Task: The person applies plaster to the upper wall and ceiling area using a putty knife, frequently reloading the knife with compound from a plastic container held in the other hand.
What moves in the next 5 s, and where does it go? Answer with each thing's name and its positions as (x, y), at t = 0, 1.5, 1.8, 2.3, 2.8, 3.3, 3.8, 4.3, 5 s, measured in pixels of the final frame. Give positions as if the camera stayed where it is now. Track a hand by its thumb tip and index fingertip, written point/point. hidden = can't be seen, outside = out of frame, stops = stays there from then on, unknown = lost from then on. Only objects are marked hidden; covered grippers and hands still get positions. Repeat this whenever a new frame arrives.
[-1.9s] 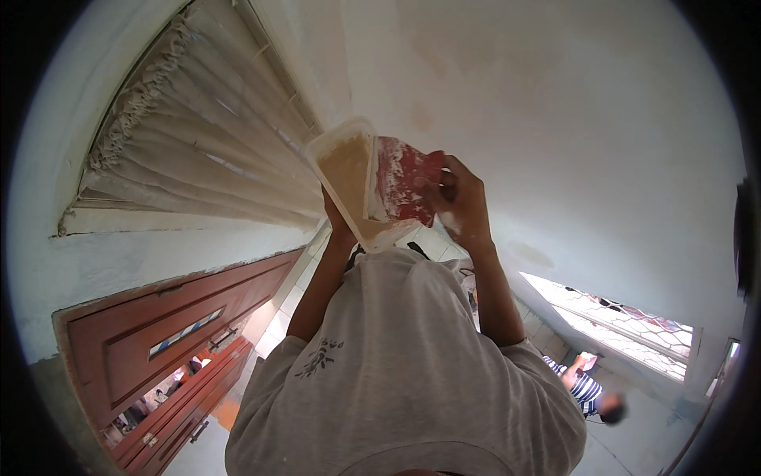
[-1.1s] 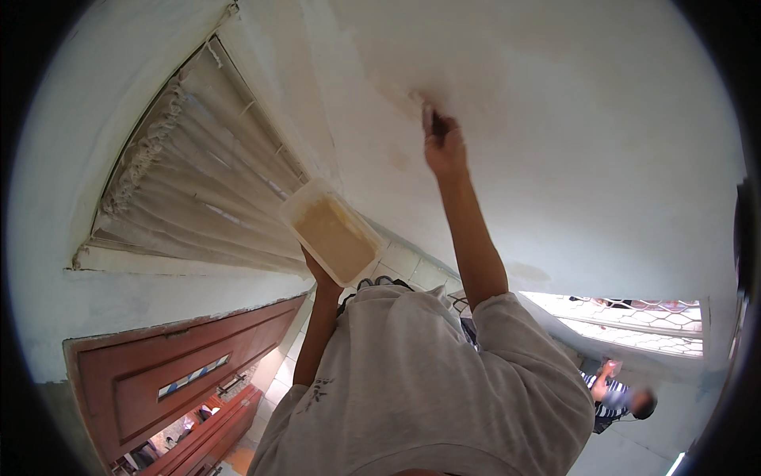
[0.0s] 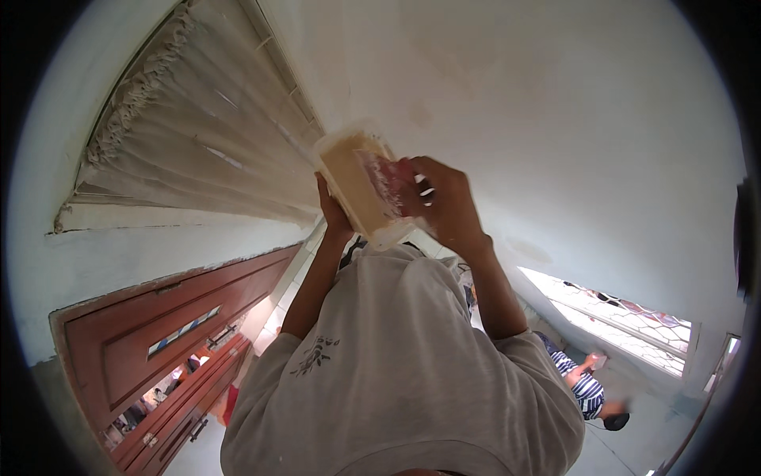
clear plastic container of plaster: (360, 184) (391, 166) (374, 174) (365, 176) (364, 178) (363, 180) (363, 181) (358, 182) (357, 187)
red putty knife: (390, 184) (458, 110) (474, 71) (457, 117) (488, 67) (454, 107) (509, 59) (455, 102) (454, 105)
left hand: (316, 176)/(348, 160) (346, 163)/(376, 153) (331, 175)/(362, 163) (323, 180)/(352, 168) unknown
right hand: (402, 183)/(404, 176) (477, 116)/(463, 112) (492, 74)/(477, 62) (468, 120)/(460, 116) (511, 74)/(494, 62) (464, 117)/(455, 109) (520, 78)/(506, 72) (463, 114)/(456, 105) (462, 111)/(462, 110)

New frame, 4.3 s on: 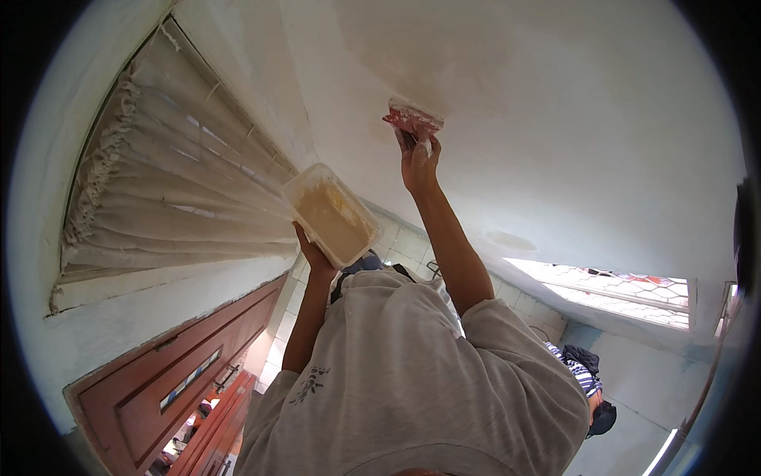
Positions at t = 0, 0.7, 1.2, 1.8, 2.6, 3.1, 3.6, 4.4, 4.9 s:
clear plastic container of plaster: (331, 215) (331, 220) (326, 219) (325, 220) (317, 219) (314, 222) (315, 219) (335, 208) (328, 210)
red putty knife: (413, 119) (412, 123) (418, 116) (402, 113) (415, 35) (393, 63) (378, 111) (460, 86) (411, 109)
left hand: (295, 224)/(319, 206) (294, 229)/(319, 210) (292, 229)/(317, 211) (291, 230)/(316, 212) (282, 231)/(308, 211) (279, 234)/(302, 213) (279, 233)/(301, 211) (299, 216)/(323, 198) (294, 219)/(319, 200)
right hand: (422, 130)/(415, 122) (421, 129)/(421, 127) (425, 114)/(414, 107) (419, 103)/(402, 101) (434, 39)/(413, 37) (411, 57)/(395, 47) (402, 100)/(385, 89) (496, 91)/(465, 80) (430, 102)/(407, 99)

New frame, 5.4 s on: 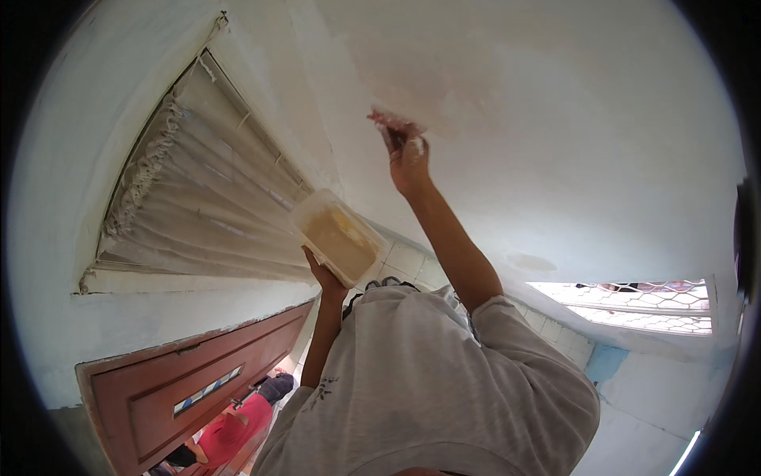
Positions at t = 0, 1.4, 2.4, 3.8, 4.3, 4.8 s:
clear plastic container of plaster: (340, 238) (344, 241) (330, 248) stops
red putty knife: (396, 125) (427, 146) (401, 107) (381, 170) (444, 80) (408, 92)
left hand: (305, 248)/(327, 230) (310, 250)/(332, 233) (294, 260)/(314, 239) (309, 256)/(323, 236) (301, 266)/(312, 246) (302, 261)/(317, 241)
right hand: (412, 117)/(393, 118) (439, 139)/(426, 135) (417, 115)/(404, 108) (399, 167)/(385, 165) (458, 82)/(443, 67) (417, 85)/(406, 75)

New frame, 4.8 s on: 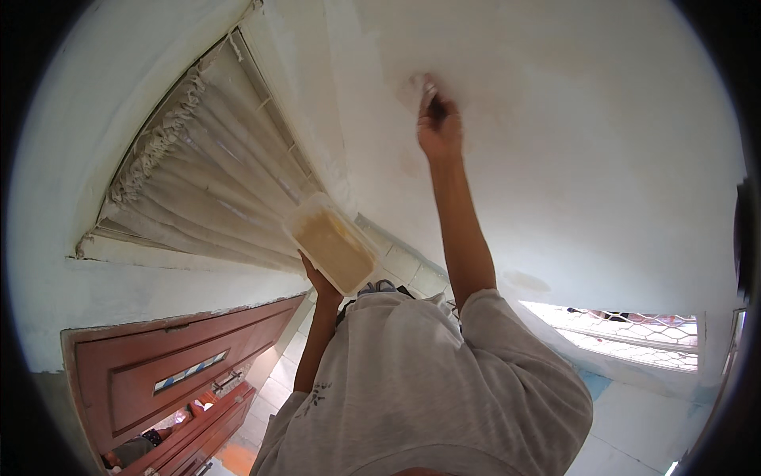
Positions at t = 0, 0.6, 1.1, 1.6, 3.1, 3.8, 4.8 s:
clear plastic container of plaster: (332, 244) (336, 239) (332, 237) (345, 235) (339, 239) (346, 237) (350, 237)
red putty knife: (432, 99) (415, 89) (406, 133) (379, 201) (471, 101) (487, 91) (425, 93)
left hand: (303, 253)/(320, 235) (306, 246)/(326, 230) (302, 247)/(323, 229) (305, 234)/(332, 216) (312, 247)/(329, 227) (315, 240)/(334, 224) (318, 241)/(339, 224)
right hand: (441, 93)/(432, 82) (426, 88)/(417, 74) (421, 121)/(412, 112) (396, 213)/(395, 196) (483, 107)/(470, 85) (490, 114)/(474, 85) (436, 88)/(424, 75)

